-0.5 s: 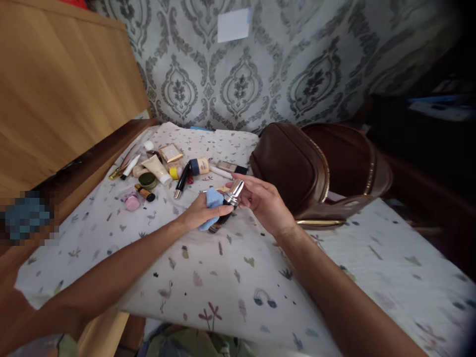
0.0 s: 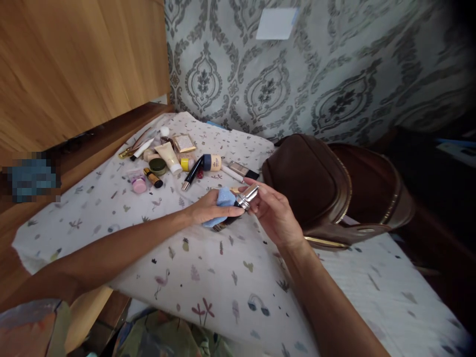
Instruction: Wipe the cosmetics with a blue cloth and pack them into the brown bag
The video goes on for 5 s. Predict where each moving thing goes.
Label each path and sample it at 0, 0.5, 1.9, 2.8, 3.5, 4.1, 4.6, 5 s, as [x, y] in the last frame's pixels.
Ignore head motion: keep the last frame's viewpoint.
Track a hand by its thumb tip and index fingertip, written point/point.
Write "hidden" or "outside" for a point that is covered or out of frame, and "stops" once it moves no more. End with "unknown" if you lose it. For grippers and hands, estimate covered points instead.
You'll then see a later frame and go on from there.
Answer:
blue cloth: [222, 203] [225, 205] [223, 206] [272, 207] [265, 215] stops
dark bottle with silver cap: [242, 202] [244, 201] [254, 192] [456, 128] [343, 145] [319, 153] [328, 153] [332, 155]
left hand: [247, 211]/[252, 204] [246, 216]/[251, 200] [245, 208]/[241, 207] [299, 190]/[280, 203] [291, 207]/[270, 213] [292, 210]/[271, 217] [296, 212]/[274, 219] [295, 214]/[275, 220]
right hand: [258, 185]/[244, 181] [251, 189]/[251, 197] [271, 182]/[262, 182] outside [358, 146]/[360, 141] [328, 157]/[330, 154] [331, 161]/[331, 162] unknown

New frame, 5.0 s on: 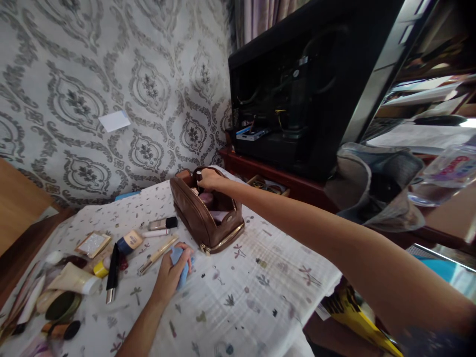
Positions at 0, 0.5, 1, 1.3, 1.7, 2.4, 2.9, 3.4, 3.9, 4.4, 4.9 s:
blue cloth: [180, 265] [180, 265] [162, 255] [165, 256] [164, 256] [101, 237] [100, 234] [101, 236] [94, 242] [23, 265] [53, 288]
left hand: [191, 246]/[192, 257] [192, 247]/[191, 260] [171, 247]/[171, 250] [172, 244]/[174, 248] [171, 242]/[174, 249] [99, 229]/[102, 226] [103, 236]/[96, 234] [102, 238]/[95, 233] [87, 251]/[96, 239] [30, 261]/[38, 253] [54, 290]/[63, 273]

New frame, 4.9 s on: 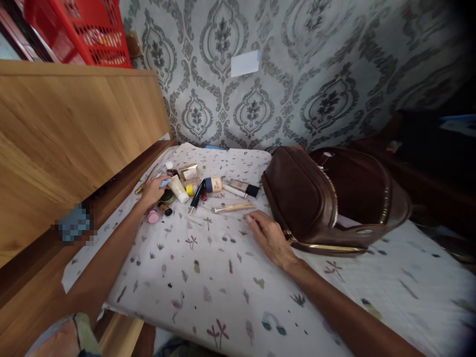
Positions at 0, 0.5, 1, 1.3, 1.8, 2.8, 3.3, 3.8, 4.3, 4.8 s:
blue cloth: [164, 183] [169, 190] [179, 199] [173, 206] [141, 195] [158, 177] [159, 178] [155, 176] [177, 199] [177, 192]
round pink-lidded powder jar: hidden hidden hidden hidden hidden hidden hidden [162, 177] [179, 187] [180, 187]
beige tube with white cap: [178, 188] [187, 200] [193, 207] [192, 215] [184, 215] stops
left hand: [165, 184]/[170, 178] [169, 192]/[175, 187] [174, 199]/[183, 194] [168, 209]/[184, 202] [148, 185]/[151, 185] [163, 179]/[158, 177] [167, 179]/[157, 174] [158, 178]/[156, 170] [178, 197]/[181, 191] [182, 196]/[178, 179]

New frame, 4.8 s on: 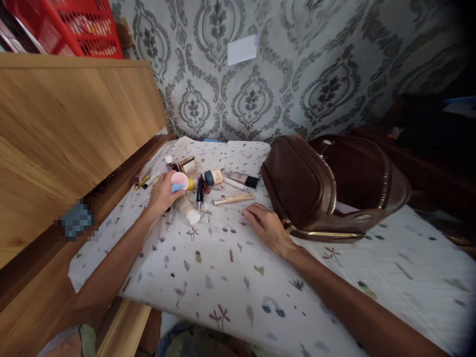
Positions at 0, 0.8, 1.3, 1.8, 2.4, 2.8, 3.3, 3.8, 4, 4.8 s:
blue cloth: [177, 186] [197, 199] [212, 209] [236, 232] [228, 232] [221, 223] [219, 221] [221, 218] [225, 213] [232, 209]
round pink-lidded powder jar: [180, 181] [230, 220] [226, 219] [238, 226] [235, 226] [225, 230] [226, 228] [232, 221] [237, 217] [231, 221]
left hand: [182, 190]/[178, 173] [228, 228]/[234, 224] [209, 207]/[216, 205] [246, 226]/[245, 209] [235, 214]/[236, 207] [227, 203]/[229, 200] [222, 202]/[224, 196] [225, 207]/[225, 211] [220, 219]/[233, 208] [222, 212]/[237, 207]
right hand: [244, 211]/[245, 220] [241, 217]/[233, 213] [240, 214]/[235, 207] [234, 231]/[230, 214] [225, 239]/[225, 215] [219, 242]/[223, 218] [221, 242]/[224, 216] [227, 235]/[231, 213] [230, 231]/[236, 211] [227, 235]/[233, 214]

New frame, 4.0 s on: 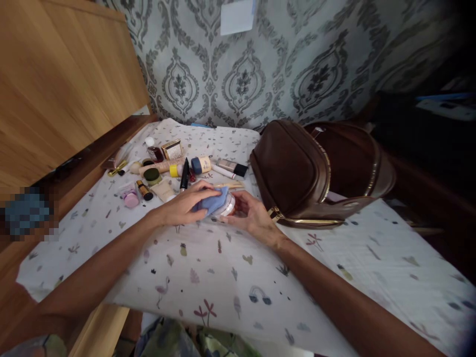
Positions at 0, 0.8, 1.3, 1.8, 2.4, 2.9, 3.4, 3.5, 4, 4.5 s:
blue cloth: [213, 201] [221, 197] [212, 204] [226, 207] [213, 194] [213, 195] [217, 198] stops
round pink-lidded powder jar: [226, 205] [219, 210] [222, 210] [232, 201] [235, 195] [230, 206] stops
left hand: [208, 207]/[222, 195] [210, 200]/[227, 194] [208, 199]/[221, 193] [217, 215]/[233, 221] [205, 202]/[218, 207] [206, 199]/[220, 193] [205, 202]/[221, 200] [204, 201]/[218, 199] [205, 202]/[219, 198] [209, 206]/[228, 205]
right hand: [218, 220]/[224, 199] [215, 225]/[222, 202] [216, 225]/[225, 199] [226, 219]/[230, 196] [241, 197]/[230, 187] [226, 213]/[229, 196] [228, 213]/[226, 204] [228, 213]/[228, 204] [228, 208]/[228, 201] [230, 210]/[231, 205]

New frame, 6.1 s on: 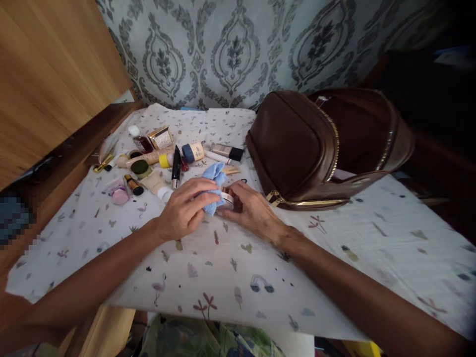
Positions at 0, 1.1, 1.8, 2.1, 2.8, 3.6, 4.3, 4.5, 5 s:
blue cloth: [214, 187] [208, 182] [210, 182] [210, 182] [203, 177] [207, 189] [221, 193] [220, 188] [206, 184]
round pink-lidded powder jar: [225, 199] [223, 192] [223, 191] [223, 192] [220, 189] [229, 186] [239, 185] [241, 186] [226, 208]
left hand: [202, 201]/[223, 203] [199, 194]/[215, 193] [200, 196]/[217, 196] [200, 196]/[216, 196] [197, 188]/[210, 178] [218, 203]/[217, 170] [216, 212]/[238, 207] [212, 210]/[228, 213] [204, 196]/[213, 200]
right hand: [219, 208]/[228, 204] [224, 203]/[225, 198] [222, 204]/[222, 196] [221, 201]/[225, 196] [224, 192]/[226, 186] [224, 187]/[222, 191] [242, 171]/[221, 178] [247, 171]/[225, 180] [234, 189]/[225, 201]

